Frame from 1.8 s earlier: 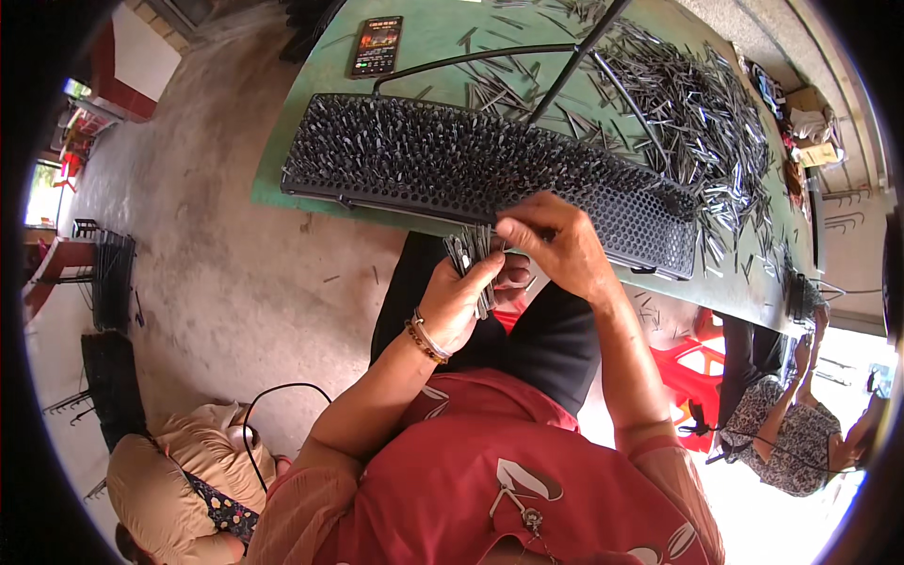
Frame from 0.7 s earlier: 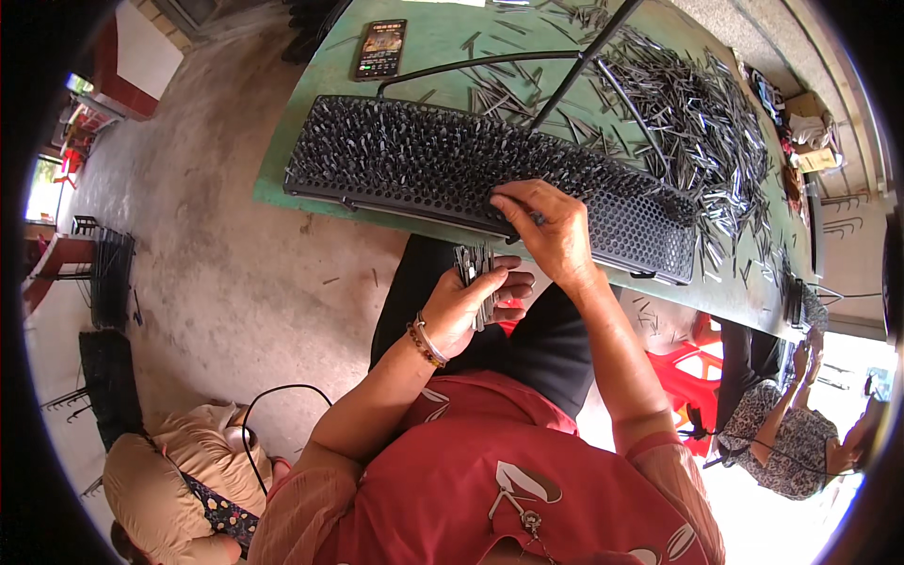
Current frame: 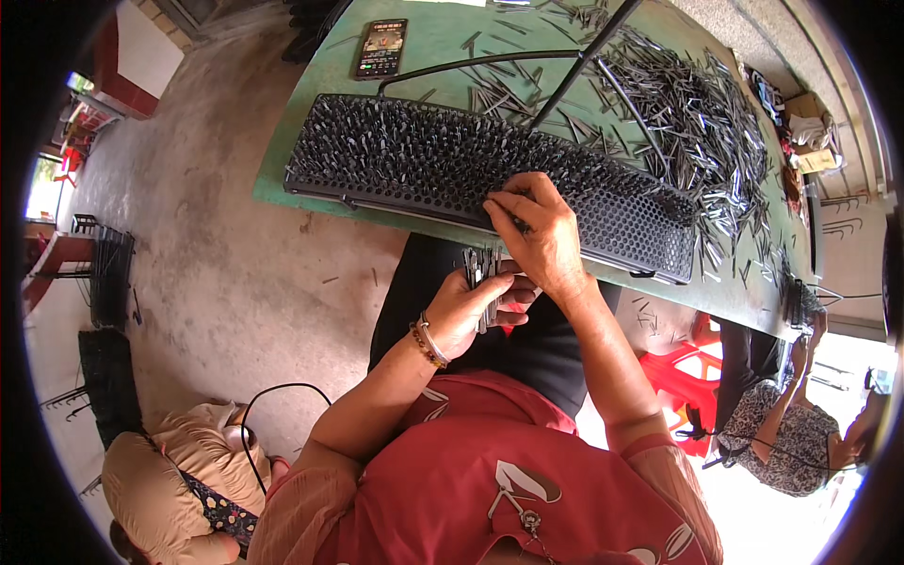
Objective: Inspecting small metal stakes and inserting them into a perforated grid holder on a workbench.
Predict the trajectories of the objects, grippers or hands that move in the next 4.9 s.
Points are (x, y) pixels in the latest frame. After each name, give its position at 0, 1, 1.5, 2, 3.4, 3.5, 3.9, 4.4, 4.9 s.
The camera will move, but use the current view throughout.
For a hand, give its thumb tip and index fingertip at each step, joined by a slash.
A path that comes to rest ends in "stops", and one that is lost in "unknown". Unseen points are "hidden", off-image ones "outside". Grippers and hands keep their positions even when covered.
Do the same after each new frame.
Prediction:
bundle of small metal stakes: (482, 280) (498, 268) (498, 272) (503, 277) (490, 267) (493, 267) (496, 271) stops
small metal stake: hidden hidden hidden hidden (535, 229) (543, 203) hidden hidden hidden
left hand: (506, 275)/(522, 269) (528, 263)/(542, 264) (525, 271)/(540, 270) (528, 279)/(546, 275) (520, 264)/(536, 266) (520, 262)/(536, 264) (521, 267)/(538, 270) (522, 272)/(539, 273) (527, 275)/(545, 276)
right hand: (496, 211)/(497, 193) (551, 210)/(551, 207) (534, 193)/(539, 179) (527, 197)/(526, 177) (543, 215)/(544, 209) (547, 198)/(549, 190) (527, 198)/(535, 185) (525, 201)/(529, 182) (522, 205)/(521, 186)

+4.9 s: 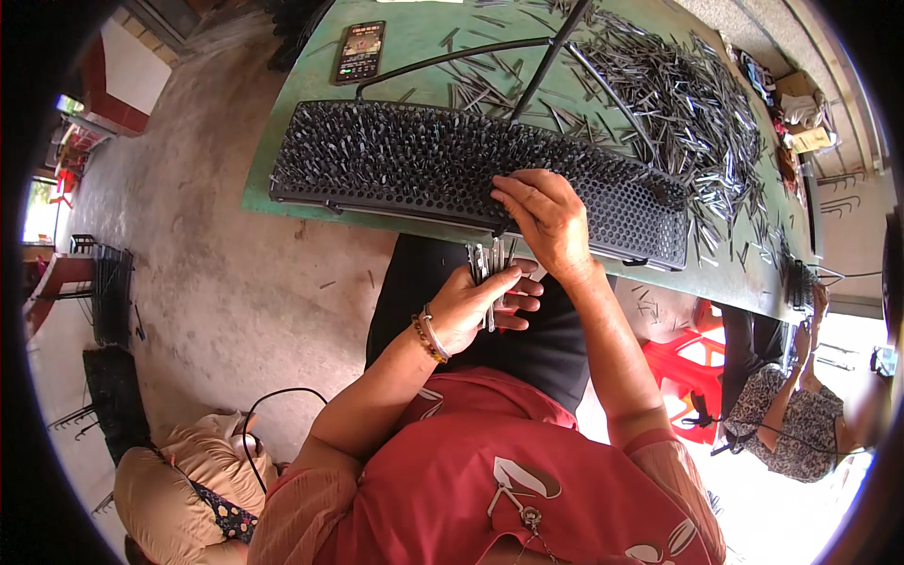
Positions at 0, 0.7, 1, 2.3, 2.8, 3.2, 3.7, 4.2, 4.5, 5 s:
bundle of small metal stakes: (487, 271) (486, 270) (481, 268) (482, 266) (502, 256) (497, 261) (493, 261) (494, 264) stops
left hand: (514, 270)/(533, 269) (510, 271)/(532, 270) (507, 267)/(529, 265) (515, 255)/(531, 261) (526, 242)/(542, 247) (518, 250)/(534, 251) (516, 249)/(534, 246) (518, 253)/(535, 249) (520, 256)/(537, 256) (528, 262)/(546, 261)
right hand: (505, 199)/(502, 180) (512, 198)/(509, 179) (501, 234)/(503, 228) (524, 236)/(524, 235) (557, 176)/(564, 159) (538, 184)/(543, 165) (537, 221)/(537, 211) (544, 181)/(548, 169) (532, 196)/(534, 179) (535, 207)/(538, 194)

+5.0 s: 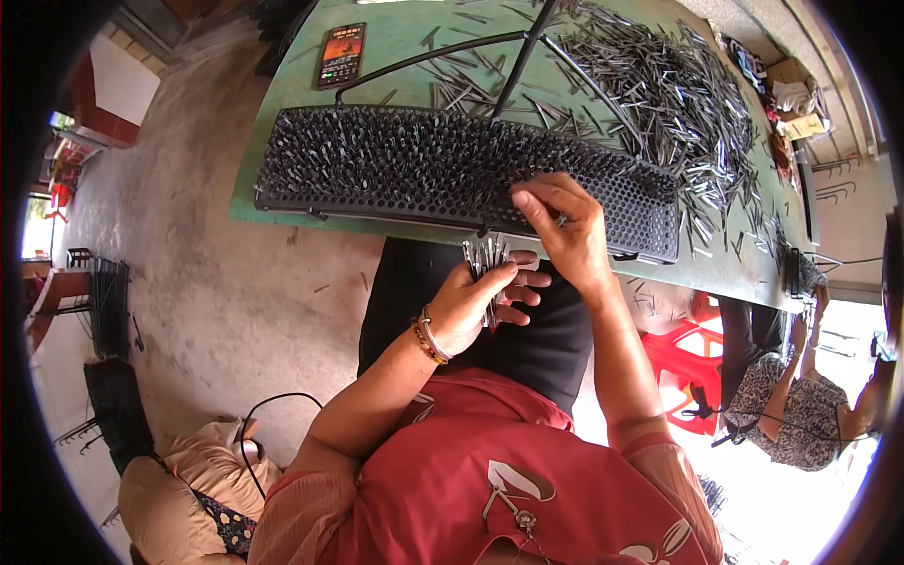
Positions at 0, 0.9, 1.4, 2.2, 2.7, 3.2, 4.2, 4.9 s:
bundle of small metal stakes: (486, 266) (469, 268) (470, 268) (481, 278) (497, 276) (509, 253) (502, 249) (498, 259)
left hand: (513, 262)/(532, 260) (496, 258)/(515, 259) (500, 258)/(518, 256) (496, 280)/(514, 283) (509, 272)/(527, 276) (524, 255)/(540, 257) (522, 251)/(538, 249) (510, 262)/(529, 259)
right hand: (518, 205)/(520, 192) (514, 190)/(520, 181) (507, 234)/(506, 220) (491, 203)/(492, 181) (510, 254)/(512, 254) (558, 176)/(557, 161) (543, 201)/(540, 194) (532, 194)/(533, 182)

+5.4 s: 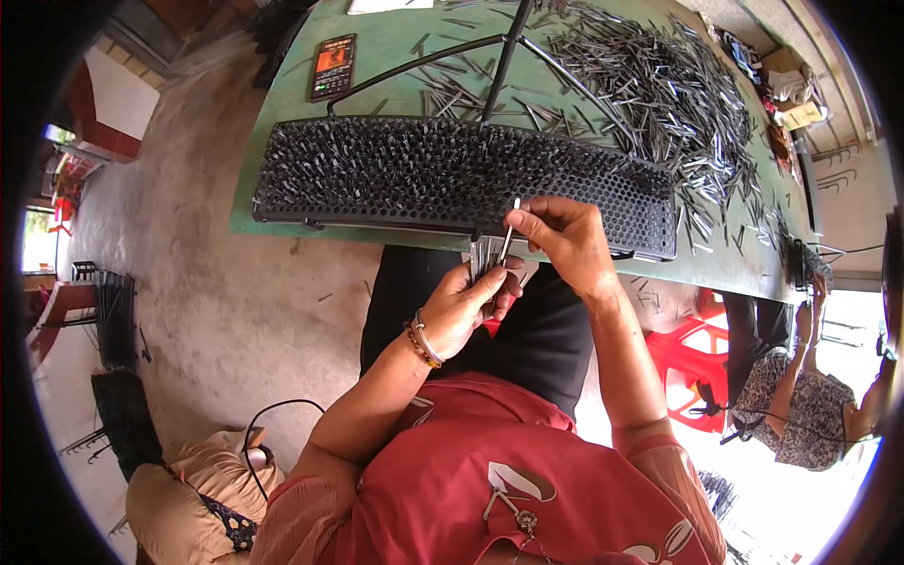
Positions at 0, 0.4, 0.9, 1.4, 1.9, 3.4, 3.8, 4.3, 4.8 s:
small metal stake: hidden hidden hidden hidden hidden (513, 257) (518, 196) hidden hidden
left hand: (499, 269)/(519, 269) (485, 268)/(505, 263) (483, 264)/(505, 267) (499, 265)/(518, 266) (500, 262)/(517, 264) (517, 267)/(541, 268) (511, 265)/(533, 266) (512, 269)/(533, 271) unknown
right hand: (514, 216)/(517, 213) (490, 195)/(498, 175) (491, 225)/(492, 208) (536, 192)/(537, 180) (514, 205)/(512, 188) (521, 246)/(517, 240) (530, 184)/(529, 171) (516, 196)/(521, 178) (519, 191)/(524, 175)

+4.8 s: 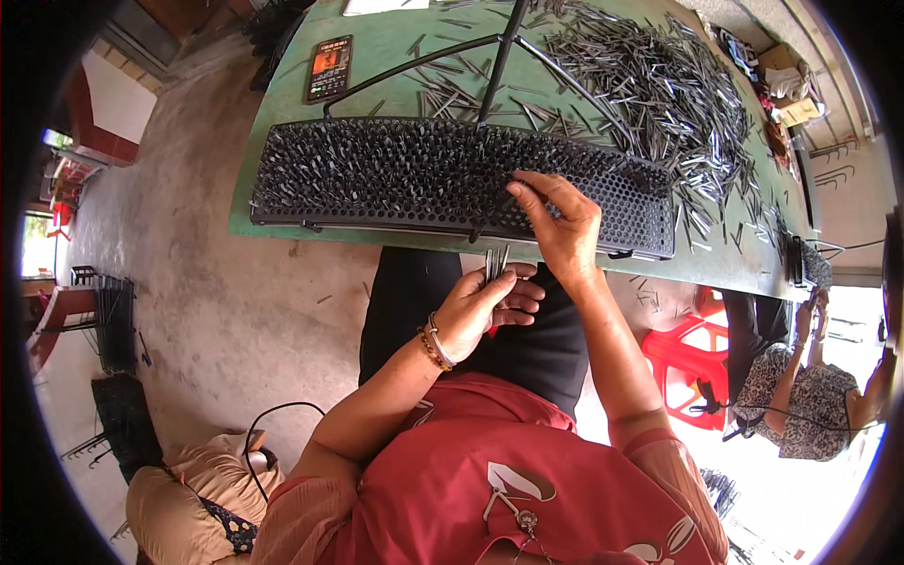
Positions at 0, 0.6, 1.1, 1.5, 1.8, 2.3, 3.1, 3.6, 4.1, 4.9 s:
bundle of small metal stakes: (496, 269) (499, 270) (505, 263) (518, 253) (517, 253) (519, 257) (517, 259) (515, 261) (499, 255) (506, 250)
small metal stake: hidden hidden hidden (537, 247) (549, 191) hidden hidden hidden hidden hidden
small metal stake: hidden hidden hidden hidden hidden hidden hidden hidden (534, 260) (543, 201)
right hand: (515, 192)/(521, 176) (505, 205)/(504, 187) (523, 206)/(524, 189) (545, 232)/(540, 236) (560, 181)/(559, 175) (533, 184)/(537, 171) (532, 187)/(532, 170) (537, 181)/(536, 165) (541, 232)/(537, 223) (554, 181)/(551, 172)

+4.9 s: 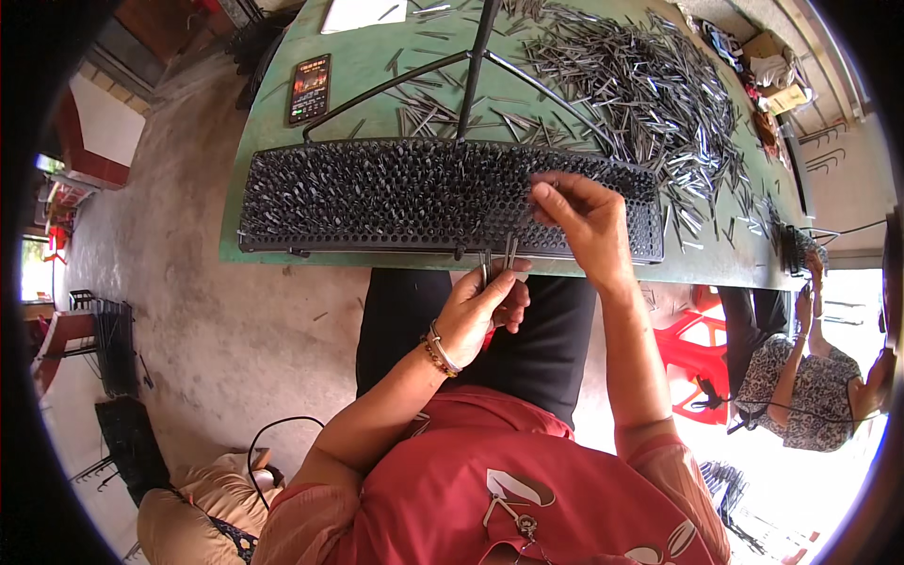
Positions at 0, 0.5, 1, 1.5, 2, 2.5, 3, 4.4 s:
right hand: (535, 194)/(532, 184) (513, 188)/(516, 166) (511, 189)/(513, 169) (503, 199)/(500, 173) (510, 200)/(504, 174) (517, 199)/(515, 182) (508, 202)/(504, 179) (526, 222)/(526, 206)

